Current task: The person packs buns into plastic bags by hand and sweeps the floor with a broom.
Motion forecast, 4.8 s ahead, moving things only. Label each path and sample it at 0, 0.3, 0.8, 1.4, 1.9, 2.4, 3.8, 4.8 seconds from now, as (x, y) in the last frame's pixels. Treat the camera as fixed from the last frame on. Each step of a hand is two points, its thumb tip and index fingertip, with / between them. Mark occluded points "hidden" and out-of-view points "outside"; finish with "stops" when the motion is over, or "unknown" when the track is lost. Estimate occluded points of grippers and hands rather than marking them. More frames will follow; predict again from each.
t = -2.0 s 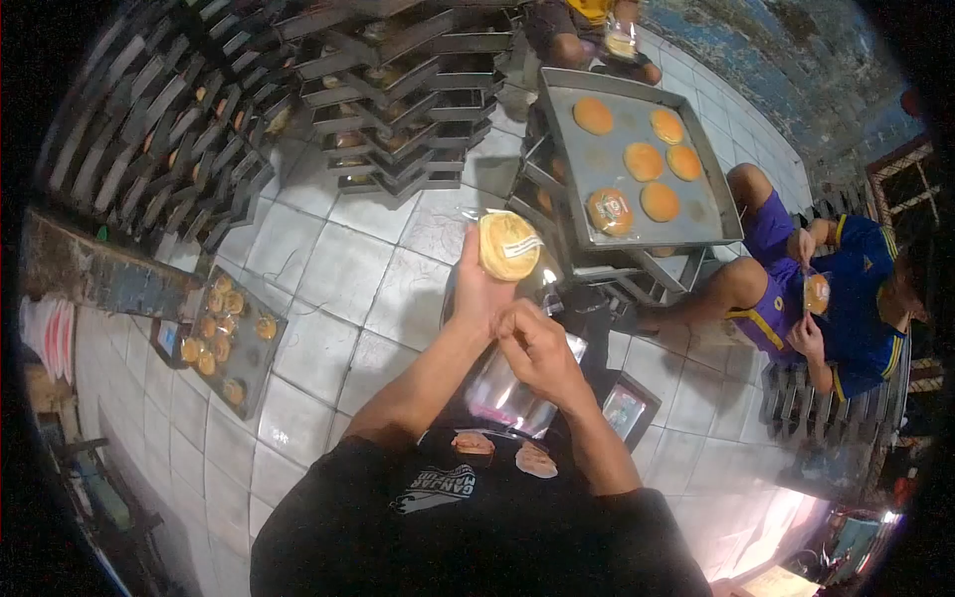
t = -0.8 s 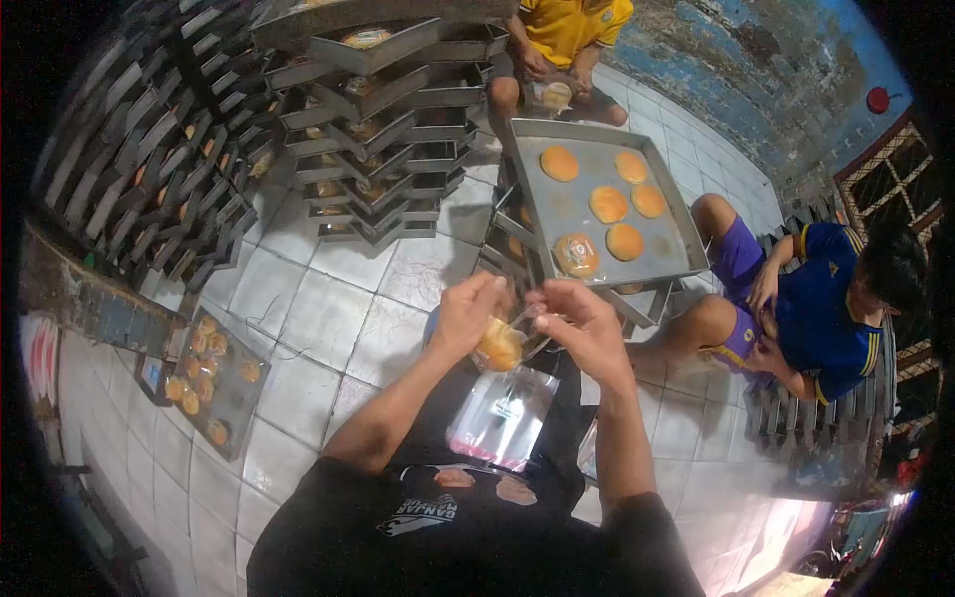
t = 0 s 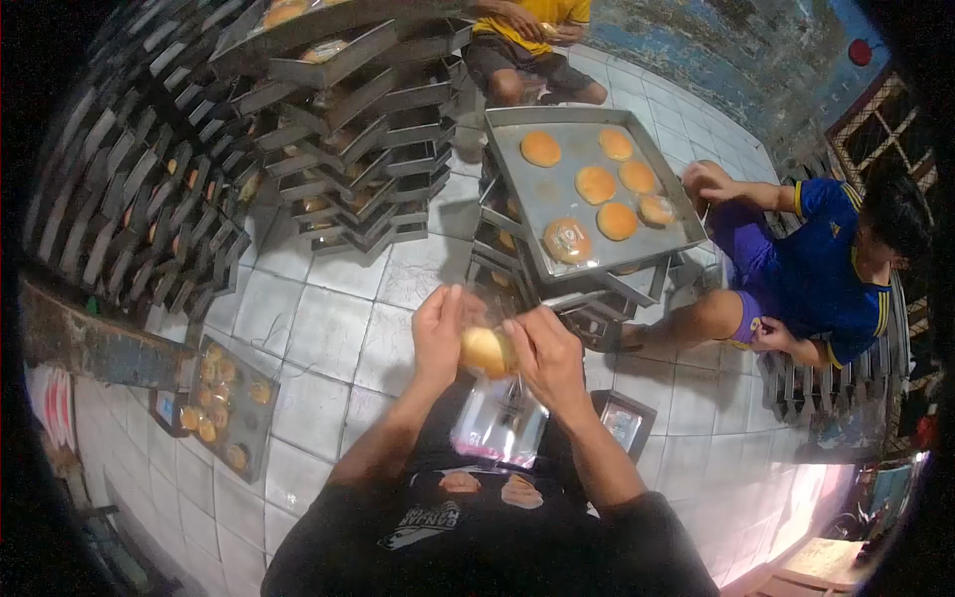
bun in clear plastic bag: (485, 351) (487, 357) (486, 322) (545, 186) stops
round golden bun: (616, 221) (616, 221) (616, 221) (616, 221) (616, 221) (616, 221) (533, 324) (473, 278)
clear printed plastic bag: hidden hidden hidden hidden (503, 404) (499, 404) (504, 285) (474, 283)
left hand: (456, 288)/(474, 304) (449, 288)/(471, 303) (444, 327)/(446, 336) (506, 377)/(488, 358) (496, 400)/(496, 360) (506, 404)/(505, 413) (508, 284)/(529, 292) (428, 265)/(470, 256)
right hand: (512, 326)/(518, 325) (518, 316)/(522, 315) (526, 341)/(525, 357) (559, 303)/(573, 276) (538, 377)/(537, 371) (577, 382)/(574, 359) (548, 344)/(550, 325) (467, 401)/(475, 399)

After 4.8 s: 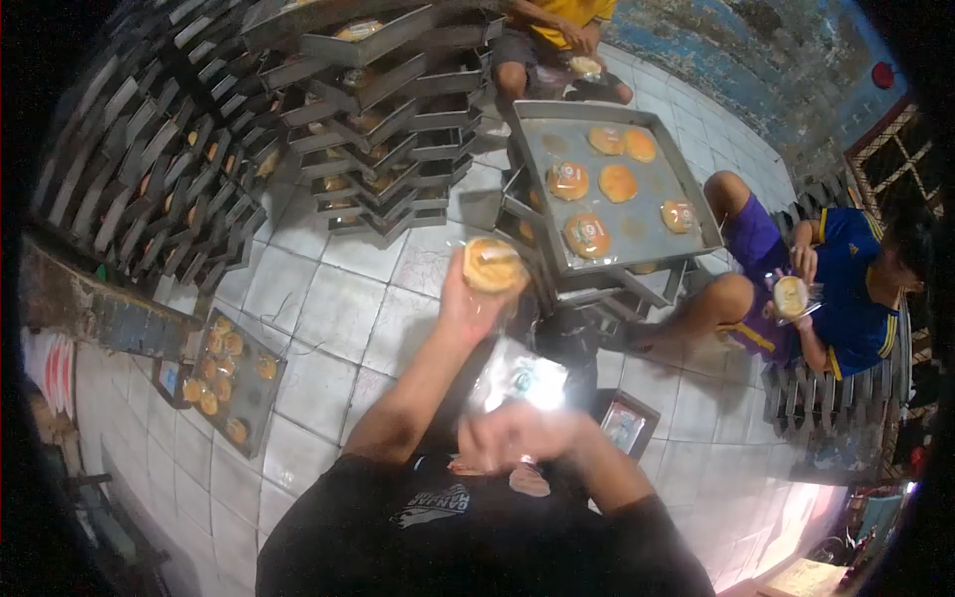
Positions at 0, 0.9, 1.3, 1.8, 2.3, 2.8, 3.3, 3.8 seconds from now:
round golden bun: (492, 264) (518, 320) (520, 303) (595, 268) (629, 226) stops
round golden bun: (618, 182) (618, 182) (618, 182) (618, 182) (618, 182) (617, 183) (611, 168) (556, 303)
clear printed plastic bag: (491, 270) (519, 315) (520, 300) (594, 268) (629, 226) stops
clear printed plastic bag: hidden hidden hidden hidden (530, 393) (417, 274) (458, 250) (517, 251)
left hand: (451, 247)/(493, 242) (494, 283)/(511, 286) (469, 290)/(468, 297) (515, 304)/(514, 287) (526, 385)/(532, 362) (409, 285)/(418, 296) (443, 252)/(457, 252) (519, 249)/(539, 258)
right hand: (483, 383)/(491, 382) (545, 296)/(544, 292) (560, 296)/(554, 317) (604, 291)/(627, 266) (560, 395)/(566, 380) (630, 174)/(639, 184) (610, 170)/(620, 158) (568, 327)/(567, 305)

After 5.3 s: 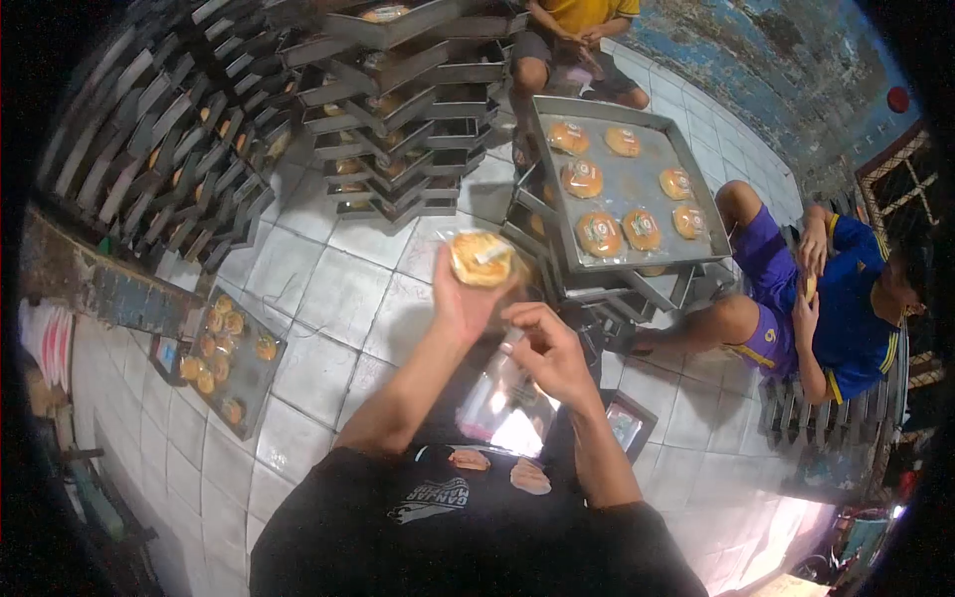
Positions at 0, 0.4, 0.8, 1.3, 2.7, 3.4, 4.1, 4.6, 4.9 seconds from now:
round golden bun: (482, 258) (489, 281) (528, 312) (509, 317) (591, 106) (591, 106) (591, 106) (591, 106) hidden
round golden bun: hidden hidden hidden hidden (680, 253) (642, 257) (565, 316) (520, 282) (515, 258)
clear printed plastic bag: (483, 266) (490, 287) (529, 306) (509, 318) (591, 106) (591, 106) (591, 106) (591, 106) hidden
clear printed plastic bag: hidden hidden hidden hidden (524, 382) (503, 294) (535, 269) (514, 266) (513, 256)
left hand: (443, 245)/(486, 233) (464, 261)/(500, 260) (512, 274)/(522, 282) (470, 314)/(474, 326) (525, 380)/(532, 379) (504, 294)/(514, 296) (538, 255)/(551, 265) (510, 292)/(521, 280) (501, 256)/(526, 252)
right hand: (509, 339)/(513, 336) (538, 355)/(549, 341) (553, 293)/(553, 295) (534, 338)/(534, 358) (595, 391)/(596, 377) (639, 242)/(659, 239) (568, 334)/(576, 316) (525, 326)/(525, 285) (528, 299)/(522, 274)

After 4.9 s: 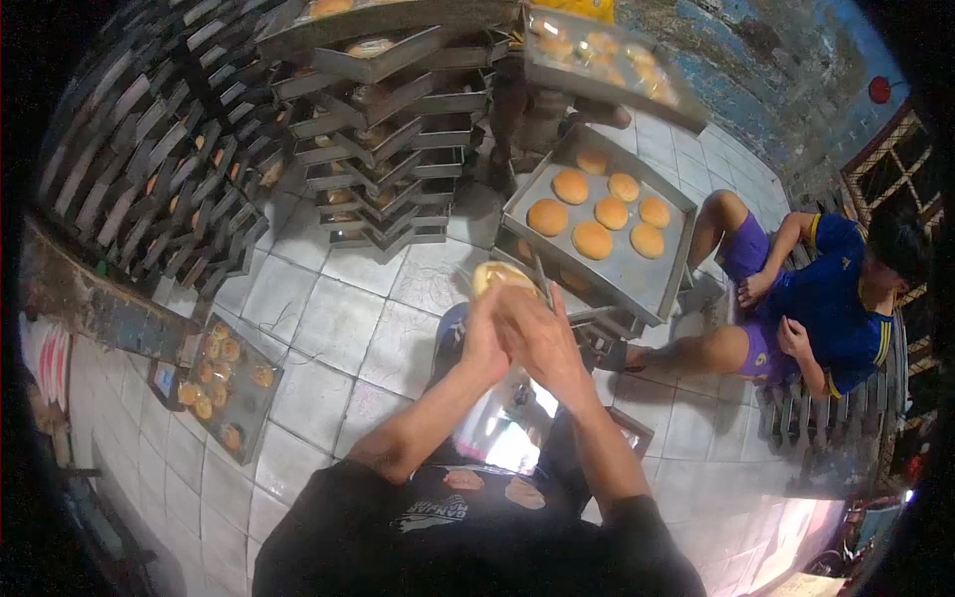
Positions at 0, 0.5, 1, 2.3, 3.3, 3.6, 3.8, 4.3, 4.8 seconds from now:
round golden bun: (501, 282) (472, 289) (495, 339) (631, 277) stops
round golden bun: (592, 239) (592, 239) (592, 239) (592, 239) (584, 235) (599, 236) (564, 301) (476, 320) (483, 281)
clear printed plastic bag: (501, 281) (475, 297) (495, 340) (631, 277) stops
clear printed plastic bag: hidden hidden hidden hidden (473, 315) (455, 288) (450, 273) (462, 291) (475, 282)
left hand: (486, 282)/(510, 276) (433, 275)/(470, 264) (474, 300)/(496, 299) (502, 384)/(517, 362) (483, 326)/(491, 333) (463, 308)/(472, 316) (447, 282)/(458, 289) (477, 299)/(514, 307) (493, 286)/(516, 281)
right hand: (512, 321)/(505, 298) (497, 356)/(502, 348) (518, 363)/(524, 344) (596, 369)/(616, 345) (582, 232)/(602, 227) (607, 252)/(617, 236) (587, 326)/(586, 284) (506, 367)/(506, 346) (505, 331)/(499, 308)

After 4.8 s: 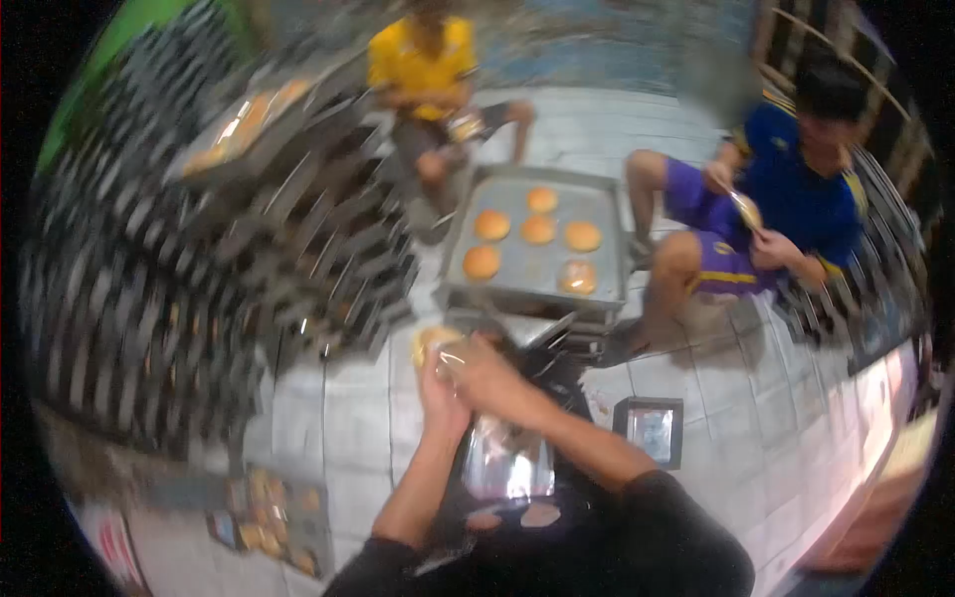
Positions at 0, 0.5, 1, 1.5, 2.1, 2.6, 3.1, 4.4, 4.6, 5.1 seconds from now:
round golden bun: (436, 348) (433, 361) (485, 389) (488, 380) (532, 273) stops
round golden bun: (480, 263) (480, 263) (480, 263) (480, 263) (480, 263) (480, 263) (463, 267) (444, 348) (450, 344) (458, 392)
clear printed plastic bag: (437, 349) (443, 365) (490, 382) (491, 381) (532, 273) stops
clear printed plastic bag: hidden hidden hidden hidden (514, 440) (463, 366) (464, 367) (456, 346) (456, 347) (464, 385)
left hand: (431, 351)/(450, 338) (380, 362)/(410, 344) (427, 360)/(441, 362) (434, 394)/(443, 392) (484, 438)/(493, 424) (436, 377)/(449, 384) (433, 380)/(446, 381) (424, 353)/(438, 341) (405, 349)/(438, 333) (412, 368)/(438, 362)
right hand: (455, 384)/(442, 367) (464, 419)/(467, 400) (457, 364)/(466, 362) (497, 391)/(497, 405) (529, 425)/(523, 404) (529, 279)/(536, 275) (454, 275)/(468, 255) (452, 378)/(438, 358) (446, 407)/(446, 401) (456, 398)/(452, 383)

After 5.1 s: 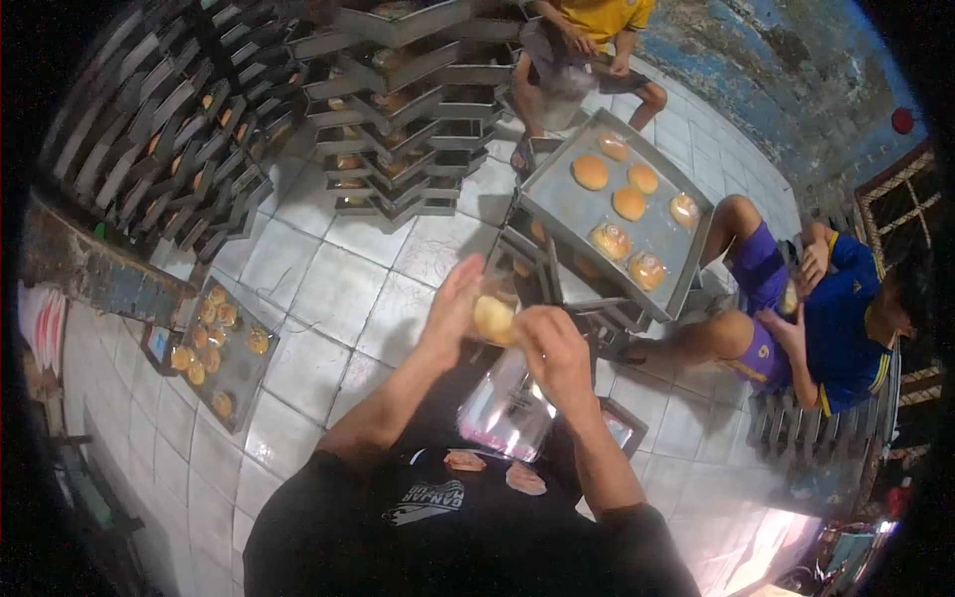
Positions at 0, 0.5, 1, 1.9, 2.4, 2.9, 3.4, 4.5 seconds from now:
round golden bun: (495, 318) (522, 303) (544, 307) (563, 202) stops
round golden bun: (628, 203) (628, 203) (628, 203) (628, 203) (606, 190) (531, 327) (495, 293) (499, 319)
clear printed plastic bag: (497, 312) (522, 303) (544, 307) (563, 202) stops
clear printed plastic bag: hidden hidden hidden (528, 267) (523, 267) (504, 259) (491, 267) (499, 315)
left hand: (476, 274)/(502, 280) (484, 260)/(490, 270) (504, 285)/(517, 290) (519, 299)/(526, 308) (515, 293)/(524, 294) (505, 248)/(512, 255) (485, 288)/(504, 282) (478, 274)/(501, 274)
right hand: (520, 336)/(525, 318) (575, 272)/(567, 295) (571, 335)/(556, 345) (644, 221)/(638, 222) (607, 186)/(613, 187) (535, 339)/(548, 309) (499, 333)/(502, 296) (528, 320)/(532, 307)

